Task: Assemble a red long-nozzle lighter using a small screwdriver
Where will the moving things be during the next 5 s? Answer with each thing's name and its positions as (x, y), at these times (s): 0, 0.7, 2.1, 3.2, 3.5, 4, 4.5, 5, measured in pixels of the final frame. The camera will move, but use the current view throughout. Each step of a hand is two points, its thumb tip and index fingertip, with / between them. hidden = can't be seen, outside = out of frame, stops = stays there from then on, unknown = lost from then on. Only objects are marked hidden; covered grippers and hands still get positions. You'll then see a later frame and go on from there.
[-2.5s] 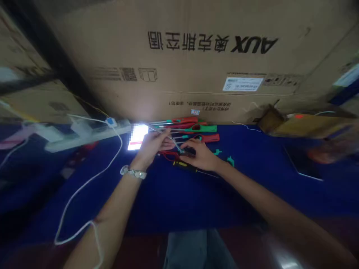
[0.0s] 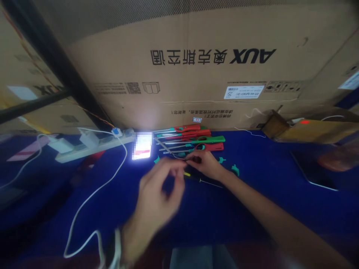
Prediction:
right hand: (188, 162)/(186, 162) (189, 159)/(188, 155) (189, 164)/(187, 162) (188, 161)/(188, 161) (188, 161)/(189, 161) (187, 163)/(187, 163) (188, 161)/(185, 162) (190, 162)/(184, 163)

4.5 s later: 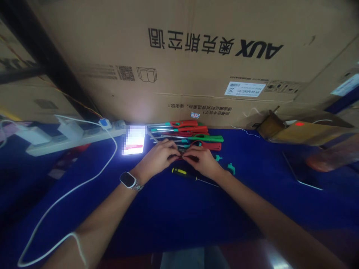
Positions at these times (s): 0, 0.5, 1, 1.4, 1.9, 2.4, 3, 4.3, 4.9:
left hand: (178, 157)/(181, 157) (178, 157)/(183, 156) (179, 156)/(183, 157) (179, 157)/(183, 158) (177, 158)/(180, 162) (178, 158)/(182, 160) (177, 157)/(182, 157) (176, 160)/(177, 156) (173, 153)/(177, 150)
right hand: (184, 158)/(181, 159) (186, 159)/(179, 160) (189, 160)/(183, 153) (189, 161)/(181, 154) (190, 163)/(180, 162) (189, 162)/(183, 152) (188, 161)/(183, 153) stops

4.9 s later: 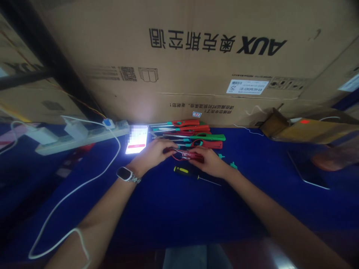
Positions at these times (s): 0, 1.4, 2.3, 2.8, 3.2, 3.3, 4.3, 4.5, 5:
red long-nozzle lighter with open casing: (181, 154) (171, 151) (171, 151) (171, 152) (174, 152) (176, 151) (179, 152) stops
left hand: (175, 152)/(178, 149) (163, 152)/(172, 151) (163, 150)/(172, 148) (164, 151)/(174, 152) (170, 151)/(176, 151) (171, 150)/(176, 151) (174, 151)/(176, 152) stops
right hand: (189, 161)/(186, 154) (175, 153)/(175, 154) (178, 152)/(177, 154) (177, 152)/(174, 153) (178, 153)/(175, 150) (184, 152)/(178, 149) (188, 154)/(185, 154) (189, 158)/(187, 153) (187, 159)/(184, 157)

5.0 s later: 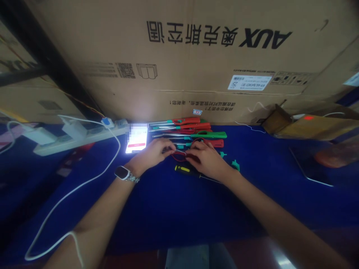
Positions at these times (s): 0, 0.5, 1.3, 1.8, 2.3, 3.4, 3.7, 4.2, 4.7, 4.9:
red long-nozzle lighter with open casing: (179, 153) (178, 154) (177, 154) (179, 154) (184, 150) (190, 138) (192, 135) (184, 139) stops
left hand: (174, 151)/(176, 152) (176, 152)/(180, 154) (169, 152)/(176, 153) (174, 153)/(179, 154) (180, 151)/(188, 151) (183, 135)/(192, 127) (178, 134)/(175, 138) (189, 135)/(185, 139) (184, 134)/(182, 138) (180, 131)/(178, 136)
right hand: (188, 158)/(185, 156) (182, 153)/(181, 154) (184, 153)/(182, 156) (184, 155)/(183, 155) (183, 154)/(187, 148) (187, 138)/(194, 142) (189, 136)/(196, 140) (183, 141)/(188, 144) (188, 146)/(185, 141) (195, 144)/(189, 138)

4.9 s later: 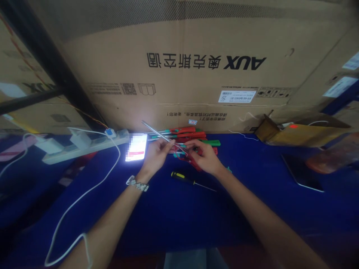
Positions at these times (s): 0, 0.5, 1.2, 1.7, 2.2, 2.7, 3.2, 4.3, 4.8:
left hand: (175, 141)/(173, 144) (173, 139)/(171, 143) (174, 141)/(172, 144) (168, 137)/(166, 141) (167, 135)/(166, 139) (169, 137)/(167, 139) (168, 135)/(166, 137) (166, 133)/(162, 134) (165, 133)/(164, 133)
right hand: (190, 152)/(184, 147) (197, 157)/(184, 153) (190, 149)/(185, 149) (184, 154)/(185, 151) (183, 152)/(186, 148) (183, 153)/(184, 151) (182, 151)/(185, 155) (188, 153)/(191, 153) (187, 151)/(188, 149)

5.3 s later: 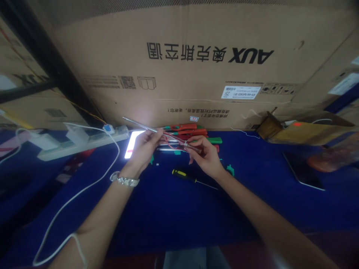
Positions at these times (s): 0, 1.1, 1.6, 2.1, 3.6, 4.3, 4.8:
red long-nozzle lighter with open casing: (177, 140) (177, 140) (178, 140) (178, 140) (174, 147) (172, 149) (175, 151)
left hand: (166, 130)/(164, 132) (165, 128)/(161, 129) (165, 128)/(162, 131) (166, 129)/(163, 131) (167, 132)/(165, 139) (164, 133)/(163, 139) (170, 136)/(167, 143)
right hand: (188, 150)/(192, 147) (186, 149)/(191, 147) (188, 148)/(187, 145) (186, 148)/(192, 146) (182, 153)/(186, 152) (190, 145)/(190, 149) (183, 139)/(181, 136)

